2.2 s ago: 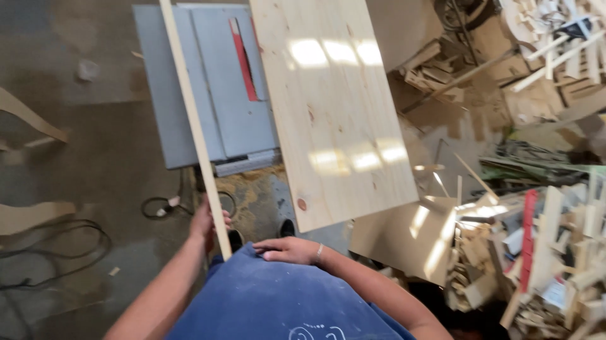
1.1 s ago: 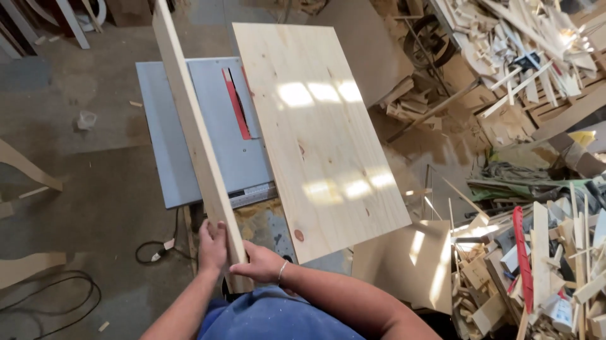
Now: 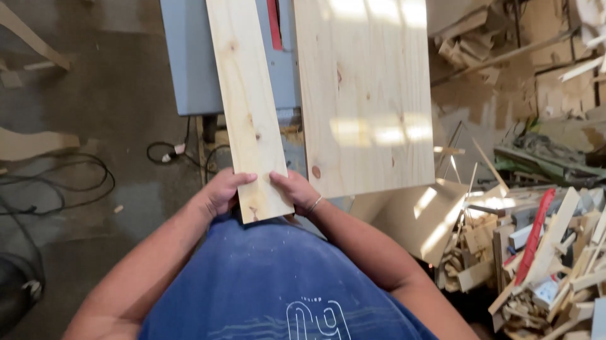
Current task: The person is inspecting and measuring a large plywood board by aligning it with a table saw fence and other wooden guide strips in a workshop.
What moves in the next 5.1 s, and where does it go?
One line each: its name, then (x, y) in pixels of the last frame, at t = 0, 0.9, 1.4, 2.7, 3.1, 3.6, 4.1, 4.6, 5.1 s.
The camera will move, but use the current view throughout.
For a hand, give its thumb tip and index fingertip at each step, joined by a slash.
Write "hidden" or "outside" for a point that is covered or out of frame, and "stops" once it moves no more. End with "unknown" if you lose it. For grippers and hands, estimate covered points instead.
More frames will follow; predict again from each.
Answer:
narrow pine plank: (243, 71) (246, 89) (241, 88) (229, 48) (224, 42) (227, 44) (220, 41) stops
wide pine panel: (363, 52) (363, 52) (363, 52) (363, 52) (363, 52) (363, 52) (379, 49) (396, 47) (394, 44)
left hand: (261, 176)/(262, 173) (263, 175)/(264, 175) (257, 155)/(251, 171) (252, 168)/(247, 179) (227, 127)/(232, 138) (234, 158)/(235, 167) (253, 148)/(240, 137) (320, 165)/(307, 168) (321, 161)/(308, 175)
right hand: (266, 171)/(266, 179) (272, 168)/(274, 177) (270, 146)/(267, 162) (267, 151)/(268, 165) (254, 195)/(258, 189) (342, 200)/(345, 212) (418, 163)/(418, 170) (427, 129)/(422, 146) (427, 114)/(417, 131)

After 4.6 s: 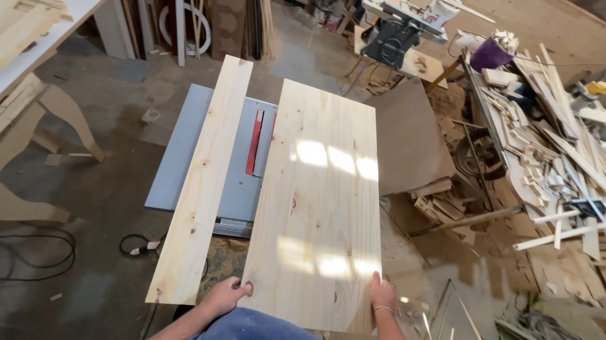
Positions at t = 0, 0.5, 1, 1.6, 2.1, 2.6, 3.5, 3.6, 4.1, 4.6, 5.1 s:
wide pine panel: (320, 189) (319, 181) (297, 179) (261, 167) (248, 170) (235, 171) (237, 172) (237, 170) (234, 166) (230, 173) (230, 172)
left hand: (251, 284)/(242, 285) (253, 279)/(236, 292) (229, 281)/(216, 298) (177, 264)/(169, 263) (166, 277)/(157, 256) (165, 277)/(164, 256) (143, 227)/(166, 236) (152, 233)/(154, 222) (154, 240)/(151, 219) (159, 241)/(152, 219) (163, 243)/(154, 220)
right hand: (377, 272)/(375, 290) (377, 256)/(373, 273) (362, 251)/(356, 272) (327, 231)/(328, 252) (320, 230)/(319, 256) (309, 225)/(321, 244) (309, 222)/(317, 247) (309, 221)/(318, 247) (310, 218)/(320, 242) (300, 226)/(308, 247) (296, 227)/(311, 247)

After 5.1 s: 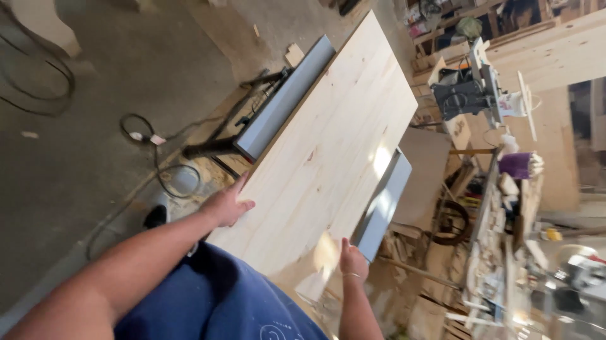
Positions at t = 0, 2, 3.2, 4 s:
wide pine panel: (322, 161) hidden (390, 79) (396, 77)
left hand: (254, 205)/(248, 173) (338, 15)/(324, 8) outside/(432, 19) outside/(425, 15)

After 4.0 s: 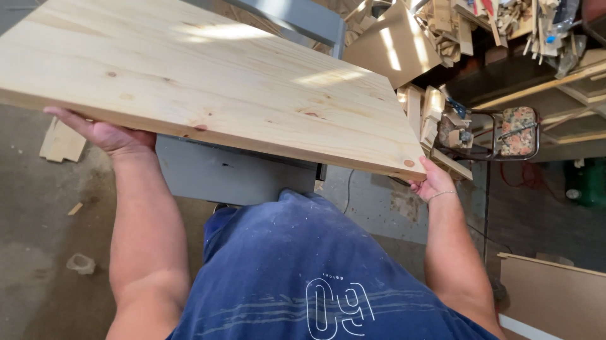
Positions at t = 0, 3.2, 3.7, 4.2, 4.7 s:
wide pine panel: (213, 85) (230, 53) (218, 43) (219, 51) (218, 54)
right hand: (420, 156)/(413, 163) (445, 129)/(442, 138) (440, 127)/(439, 135) (444, 135)/(440, 140) (440, 141)/(434, 144)

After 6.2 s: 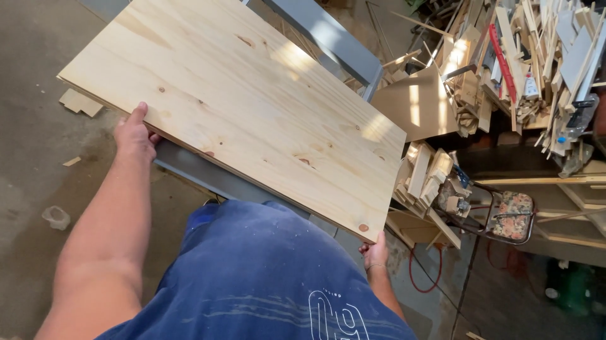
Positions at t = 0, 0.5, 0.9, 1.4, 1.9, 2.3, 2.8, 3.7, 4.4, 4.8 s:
narrow pine plank: (201, 156) (197, 159) (199, 171) (199, 171) (199, 171) (199, 171) (199, 171) (199, 171) (204, 156) (225, 167)
wide pine panel: (246, 109) (245, 103) (248, 100) (247, 104) (245, 113) (263, 98) (288, 47) (291, 42) (310, 69) (310, 69)
left hand: (142, 101)/(127, 113) (125, 97)/(136, 110) (103, 99)/(135, 133) (63, 83)/(48, 95) (115, 105)/(124, 118) (147, 80)/(151, 97) (191, 10)/(198, 28) (200, 96)/(176, 82) (259, 193)/(252, 168) (287, 221)/(283, 219)
right hand: (382, 228)/(372, 235) (380, 228)/(365, 231) (376, 226)/(364, 229) (383, 216)/(367, 227) (387, 193)/(375, 208) (404, 179)/(400, 195) (413, 127)/(402, 142) (396, 142)/(405, 144) (351, 208)/(357, 207) (349, 214)/(350, 212)

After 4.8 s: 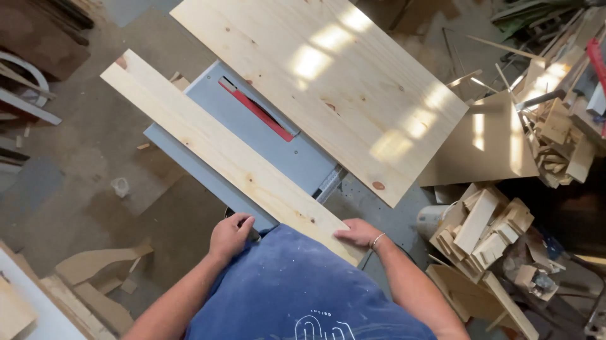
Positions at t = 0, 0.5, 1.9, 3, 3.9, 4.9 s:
narrow pine plank: (230, 162) (225, 161) (243, 156) (263, 143) (283, 148) (275, 139)
left hand: (255, 220)/(256, 219) (270, 238)/(268, 234) (260, 231)/(255, 230) (259, 307)/(262, 301) (285, 329)/(291, 327) (333, 325)/(334, 322)
right hand: (335, 234)/(342, 234) (355, 233)/(356, 222) (365, 225)/(367, 230) (344, 210)/(353, 217) (358, 251)/(350, 267) (356, 212)/(354, 235)

